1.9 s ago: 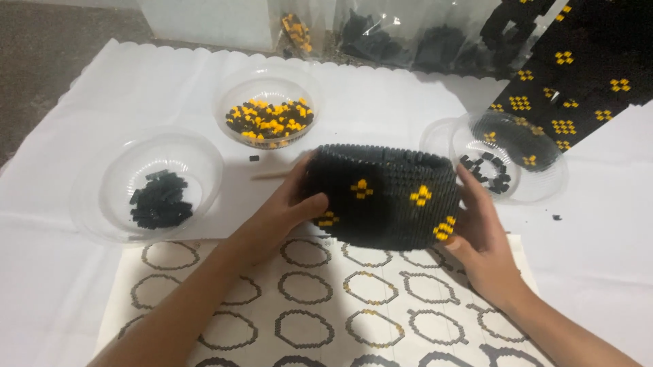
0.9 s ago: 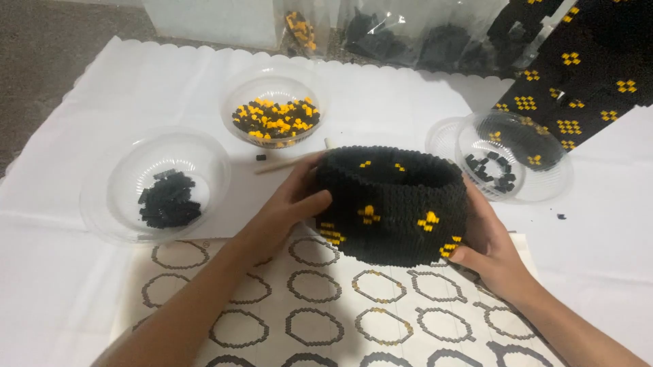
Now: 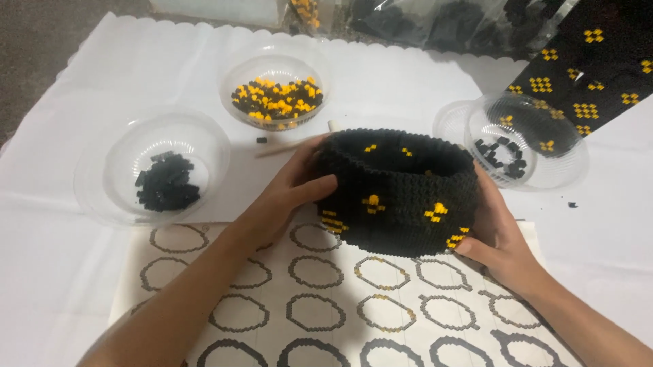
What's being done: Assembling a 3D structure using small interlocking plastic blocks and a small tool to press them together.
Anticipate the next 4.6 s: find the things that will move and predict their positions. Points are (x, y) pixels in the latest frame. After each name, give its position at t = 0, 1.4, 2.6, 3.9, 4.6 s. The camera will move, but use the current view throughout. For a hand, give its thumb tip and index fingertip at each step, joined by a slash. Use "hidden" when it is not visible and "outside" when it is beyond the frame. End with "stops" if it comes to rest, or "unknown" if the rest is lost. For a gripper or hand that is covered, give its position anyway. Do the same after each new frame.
black block ring structure with yellow motifs: (396, 194) (384, 201) (390, 207) (393, 221) (386, 221)
left hand: (334, 182)/(342, 138) (337, 202)/(344, 135) (288, 133)/(308, 128) (323, 172)/(346, 151) (303, 171)/(339, 147)
right hand: (459, 243)/(465, 159) (434, 258)/(460, 160) (433, 273)/(470, 180) (435, 295)/(479, 195) (428, 296)/(478, 203)

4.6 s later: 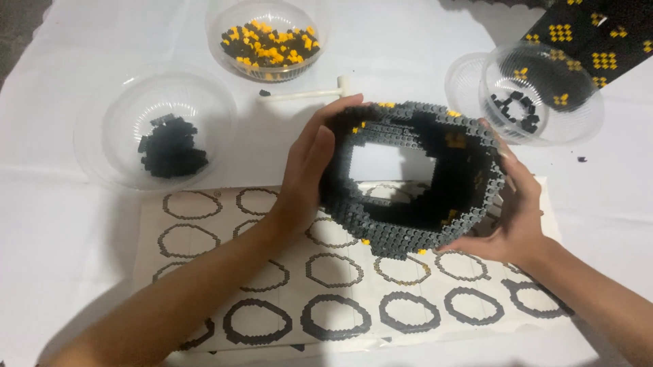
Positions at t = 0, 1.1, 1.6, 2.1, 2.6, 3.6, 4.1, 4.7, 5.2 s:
black block ring structure with yellow motifs: (410, 178) (409, 169) (407, 172) (408, 170) (412, 176) (397, 177) (394, 175) stops
left hand: (328, 127)/(360, 102) (344, 138)/(355, 101) (348, 146)/(352, 101) (346, 144)/(350, 100) (351, 145)/(356, 99) (352, 232)/(352, 97) (355, 225)/(348, 102) stops
right hand: (446, 251)/(506, 156) (448, 248)/(507, 147) (443, 252)/(507, 141) (452, 251)/(515, 128) (459, 261)/(506, 141) (445, 241)/(473, 132) (446, 231)/(465, 133) (445, 232)/(462, 133) (463, 228)/(463, 133)

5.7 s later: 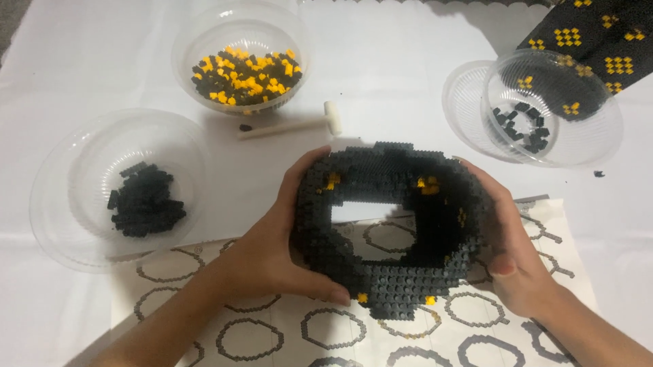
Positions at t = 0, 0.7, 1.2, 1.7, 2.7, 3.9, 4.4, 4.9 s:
black block ring structure with yellow motifs: (390, 229) (389, 229) (385, 232) (383, 234) (383, 232) (375, 237) (363, 245) (364, 243)
left hand: (346, 302)/(330, 147) (344, 304)/(327, 149) (340, 304)/(326, 151) (338, 306)/(326, 152) (339, 306)/(326, 151) (327, 311)/(323, 148) (309, 322)/(316, 151) (319, 321)/(323, 154)
right hand: (511, 267)/(467, 168) (482, 253)/(465, 166) (474, 278)/(537, 175) (442, 308)/(489, 263) (455, 296)/(495, 274) (439, 194)/(429, 155) (514, 123)/(511, 125) (534, 109)/(530, 107)

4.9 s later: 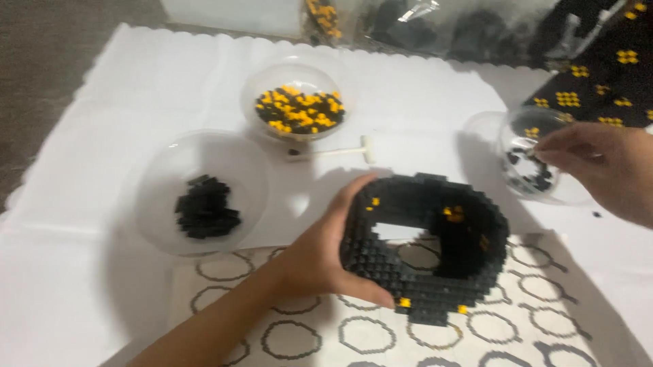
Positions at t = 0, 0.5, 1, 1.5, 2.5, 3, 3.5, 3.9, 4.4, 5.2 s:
tiny black block: (534, 154) (506, 245) hidden hidden hidden hidden hidden hidden hidden hidden
left hand: (387, 306)/(387, 176) (401, 305)/(387, 174) (399, 301)/(381, 174) stops
right hand: (543, 155)/(539, 153) (517, 265)/(511, 250) (502, 283)/(479, 264) (507, 285)/(486, 280) (507, 285)/(489, 277) (507, 284)/(485, 281) (512, 286)/(483, 277) (503, 286)/(486, 277) stops

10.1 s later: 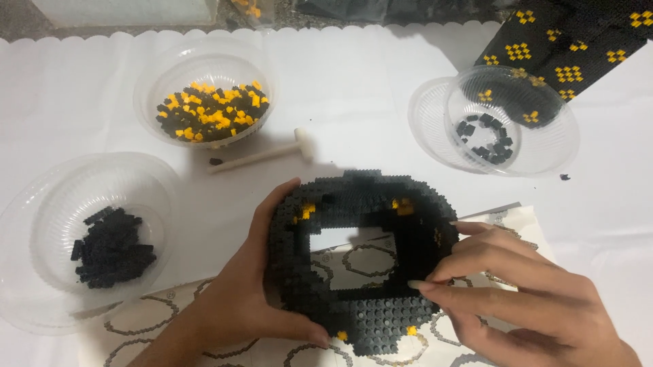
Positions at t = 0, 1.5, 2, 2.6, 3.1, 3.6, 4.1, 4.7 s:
small white plastic mallet: (263, 156) (263, 156) (263, 156) (263, 156) (276, 156) (319, 134) (404, 296) (396, 312)
left hand: (326, 341)/(297, 181) (327, 340)/(297, 180) (326, 340)/(298, 181) (239, 241)/(240, 205) (236, 192)/(248, 152) (263, 181)/(284, 174) (332, 283)/(351, 281) (333, 287)/(352, 289)
right hand: (448, 301)/(422, 298) (451, 297)/(437, 307) (446, 310)/(423, 301) (425, 320)/(414, 275) (427, 323)/(419, 265) (428, 326)/(432, 262) (426, 323)/(439, 231) (427, 323)/(434, 237)

